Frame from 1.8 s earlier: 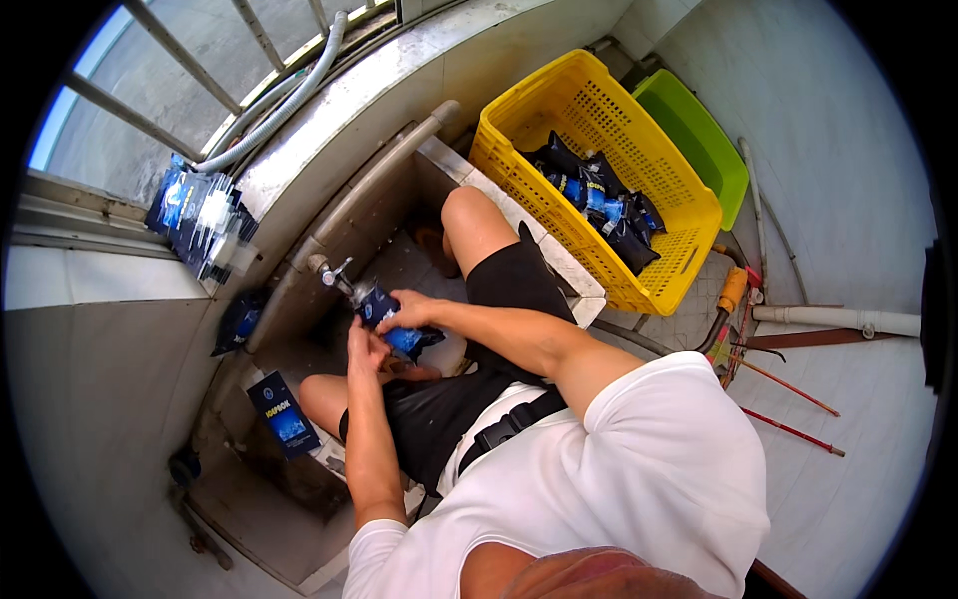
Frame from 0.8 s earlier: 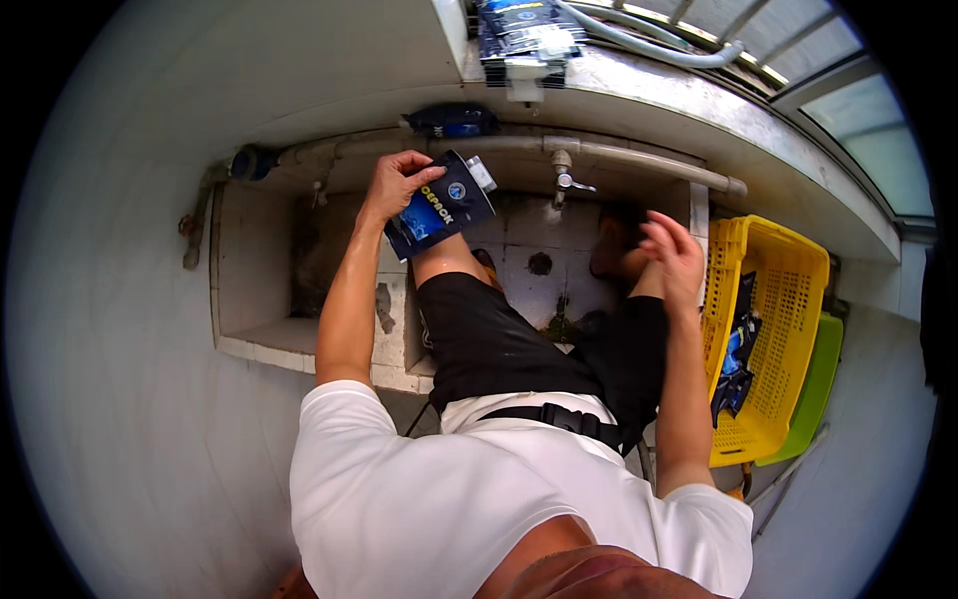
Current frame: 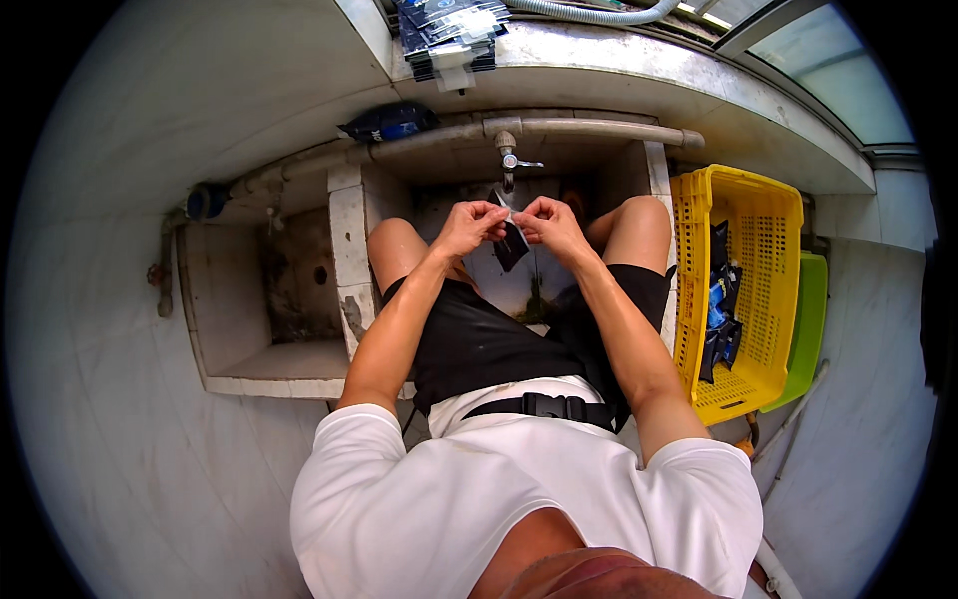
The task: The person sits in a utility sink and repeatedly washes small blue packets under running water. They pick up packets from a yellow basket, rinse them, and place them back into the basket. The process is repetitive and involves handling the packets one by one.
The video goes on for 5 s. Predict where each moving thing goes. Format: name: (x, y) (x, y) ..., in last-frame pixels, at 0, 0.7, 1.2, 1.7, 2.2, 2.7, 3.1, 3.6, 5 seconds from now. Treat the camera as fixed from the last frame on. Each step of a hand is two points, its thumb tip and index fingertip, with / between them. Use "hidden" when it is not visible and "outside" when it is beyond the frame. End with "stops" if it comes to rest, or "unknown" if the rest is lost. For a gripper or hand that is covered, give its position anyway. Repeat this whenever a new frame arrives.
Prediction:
blue ice pack pouch: (509, 240) (508, 236) (511, 208) (513, 206) (511, 212) (505, 211) (505, 244) (721, 231) hidden
stack of flat blue ice pack pouches: (452, 27) (452, 27) (452, 27) (452, 27) (452, 27) (452, 27) (452, 27) (452, 27) (434, 5)
left hand: (507, 211)/(509, 217) (505, 211)/(504, 220) (502, 178)/(496, 190) (508, 181)/(507, 188) (494, 166)/(503, 178) (490, 165)/(498, 183) (486, 207)/(502, 220) (489, 178)/(498, 179) (447, 38)/(418, 32)
right hand: (513, 218)/(520, 222) (514, 219)/(518, 221) (521, 188)/(518, 187) (520, 197)/(525, 196) (518, 195)/(523, 193) (513, 195)/(517, 192) (505, 247)/(514, 231) (765, 265)/(747, 254) (474, 9)/(499, 9)

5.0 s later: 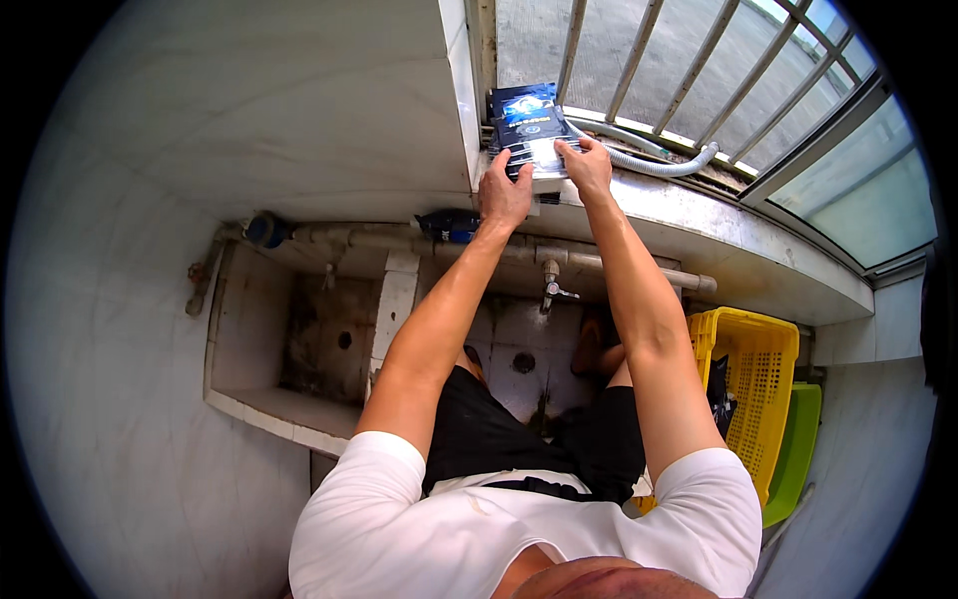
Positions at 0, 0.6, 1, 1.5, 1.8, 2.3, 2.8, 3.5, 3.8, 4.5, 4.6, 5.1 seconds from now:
stack of flat blue ice pack pouches: (531, 129) (584, 194) (563, 282) (594, 343) (535, 323) (466, 262) (401, 294) (387, 334) (394, 331) (394, 312) stops
small yellow rubber band: hidden hidden hidden (657, 234) (861, 268) hidden hidden hidden hidden hidden hidden hidden
left hand: (537, 165)/(513, 150) (543, 187)/(550, 187) (545, 295)/(563, 290) (560, 354)/(578, 348) (513, 348)/(525, 336) (472, 281)/(477, 269) (369, 298)/(366, 278) (360, 344)/(337, 338) (391, 302)/(375, 291) (378, 283)/(372, 273) (377, 283)/(376, 277) (383, 261)/(385, 262)
right hand: (560, 140)/(579, 143) (594, 227)/(601, 211) (588, 299)/(595, 265) (664, 238)/(663, 232) (832, 234)/(848, 248) (572, 289)/(573, 245) (468, 278)/(464, 255) (403, 324)/(430, 296) (393, 339)/(406, 332) (441, 329)/(441, 319) (471, 323)/(468, 317) (543, 317)/(539, 319)

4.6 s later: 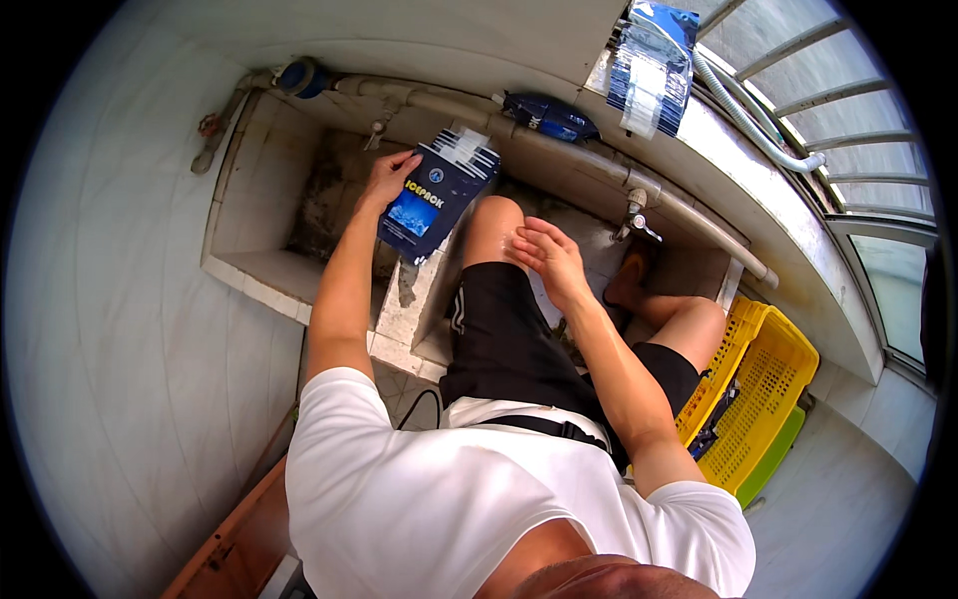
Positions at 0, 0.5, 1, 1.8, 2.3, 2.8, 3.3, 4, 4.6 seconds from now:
blue ice pack pouch: hidden (444, 172) (573, 260) (590, 271) (583, 274) (588, 278) (586, 271) (598, 247) (597, 255)
left hand: (421, 159)/(420, 151) (444, 137)/(444, 138) (575, 221)/(574, 218) (603, 246)/(596, 233) (596, 259)/(594, 264) (593, 256)/(591, 261) (591, 239)/(589, 246) (602, 223)/(598, 232) (596, 207)/(593, 218)
right hand: (532, 232)/(526, 222) (593, 239)/(588, 239) (615, 253)/(617, 252) (619, 271)/(614, 273) (604, 269)/(604, 275) (598, 265)/(595, 267) (602, 252)/(599, 252) (608, 244)/(613, 240) (617, 247)/(619, 248)

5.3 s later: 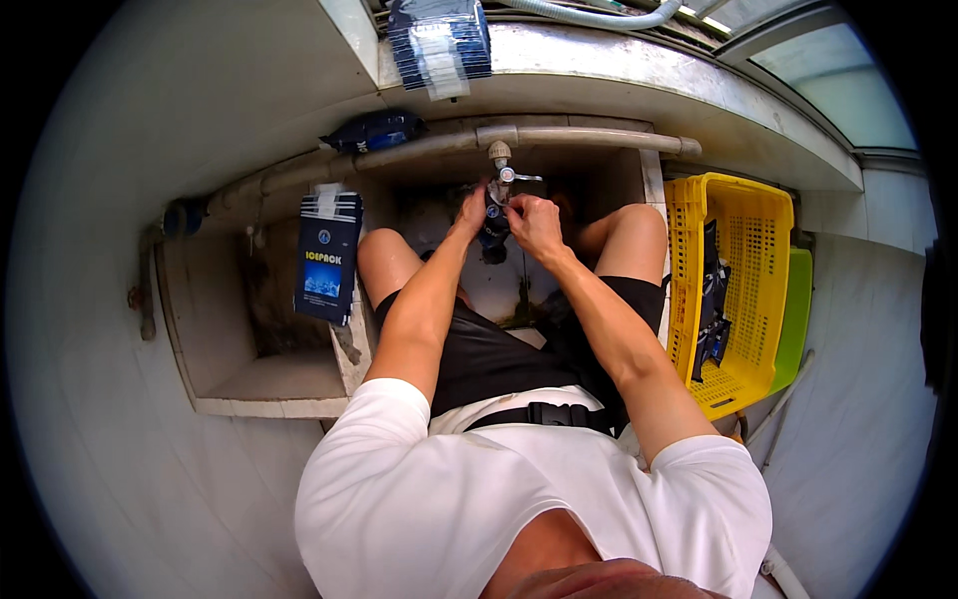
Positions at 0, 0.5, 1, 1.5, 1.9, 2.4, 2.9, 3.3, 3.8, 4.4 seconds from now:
blue ice pack pouch: (495, 225) (574, 224) (708, 286) hidden hidden hidden hidden hidden hidden hidden
blue ice pack pouch: hidden hidden hidden (389, 226) (474, 230) (494, 244) (497, 241) (502, 216) (502, 217) (498, 226)
left hand: (461, 178)/(473, 192) (459, 215)/(464, 211) (307, 222)/(297, 226) (386, 186)/(384, 188) (485, 199)/(472, 190) (503, 229)/(506, 234) (489, 215)/(488, 224) (489, 191)/(484, 204) (478, 175)/(482, 184) (478, 177)/(488, 192)
right hand: (491, 207)/(495, 204) (591, 217)/(584, 211) (726, 286)/(710, 295) (522, 194)/(514, 176) (509, 226)/(511, 228) (511, 233)/(513, 231) (505, 221)/(503, 223) (509, 199)/(506, 197) (506, 208)/(510, 205) (507, 207)/(512, 203)

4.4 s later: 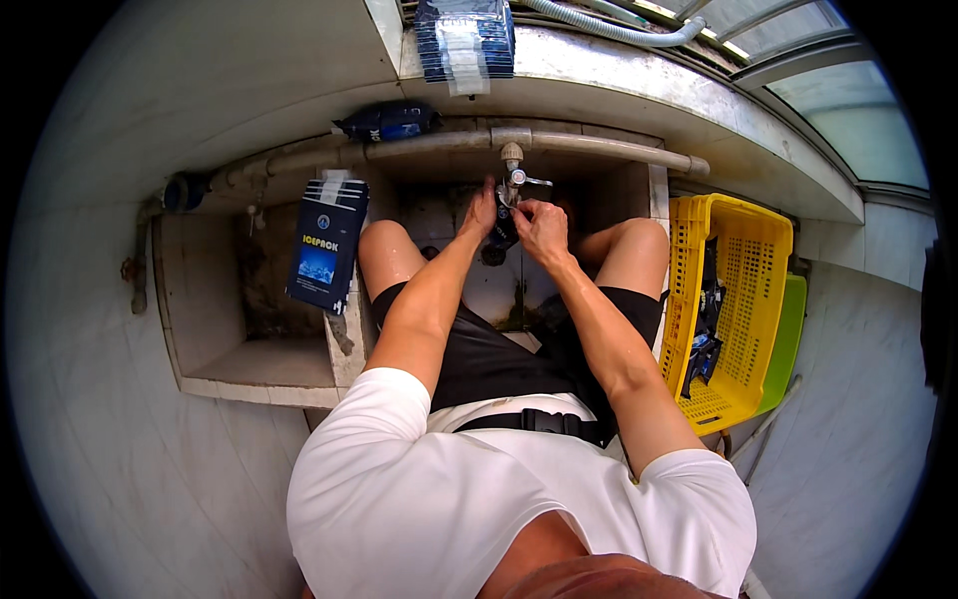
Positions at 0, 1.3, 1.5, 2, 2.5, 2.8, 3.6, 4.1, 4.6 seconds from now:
blue ice pack pouch: (503, 228) (734, 310) (710, 302) hidden hidden hidden hidden hidden hidden
blue ice pack pouch: hidden hidden hidden (400, 222) (502, 248) (500, 245) (502, 234) (502, 216) (502, 217)
left hand: (487, 177)/(495, 192) (319, 176)/(300, 178) (316, 210)/(300, 214) (401, 183)/(399, 182) (507, 231)/(501, 233) (505, 228)/(508, 234) (494, 195)/(494, 207) (495, 194)/(494, 203) (484, 171)/(490, 180)
right hand: (514, 209)/(519, 206) (754, 307)/(733, 295) (720, 312)/(702, 318) (506, 202)/(496, 191) (507, 235)/(513, 240) (514, 234)/(516, 234) (514, 202)/(510, 202) (506, 212)/(516, 205) (512, 209)/(516, 209)

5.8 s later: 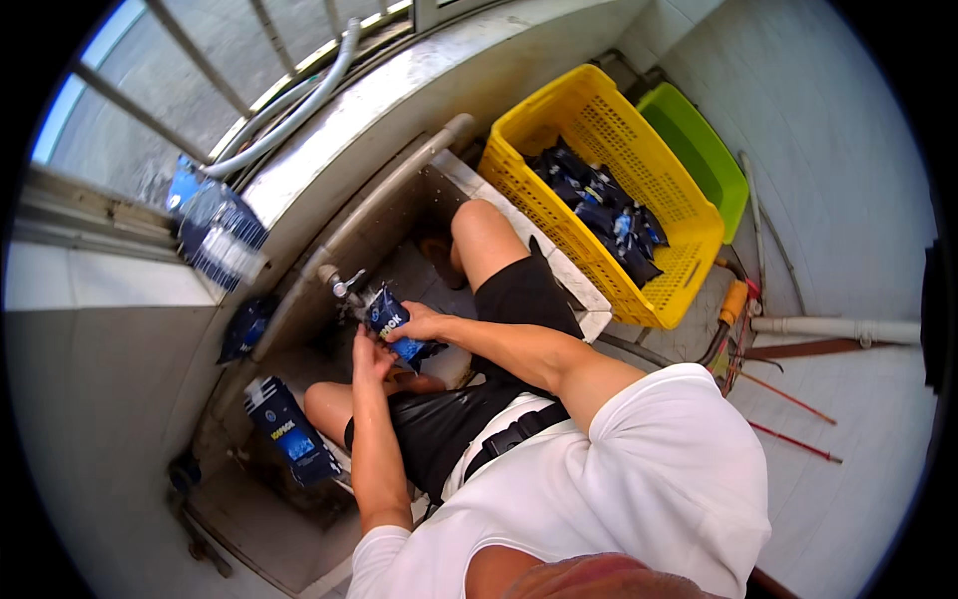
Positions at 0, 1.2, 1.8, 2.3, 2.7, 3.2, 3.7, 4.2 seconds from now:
blue ice pack pouch: hidden (305, 386) (385, 342) (388, 333) (368, 333) (396, 330) (369, 309) (371, 312)
left hand: (355, 325)/(375, 319) (285, 356)/(284, 351) (369, 326)/(376, 327) (374, 324)/(380, 324) (377, 322)/(379, 326) (366, 310)/(372, 319) (346, 302)/(354, 310) (329, 293)/(339, 288)
right hand: (387, 334)/(391, 313) (318, 330)/(317, 327) (378, 327)/(385, 323) (381, 319)/(385, 322) (385, 315)/(386, 309) (379, 307)/(380, 308) (364, 301)/(361, 290) (363, 306)/(365, 301)

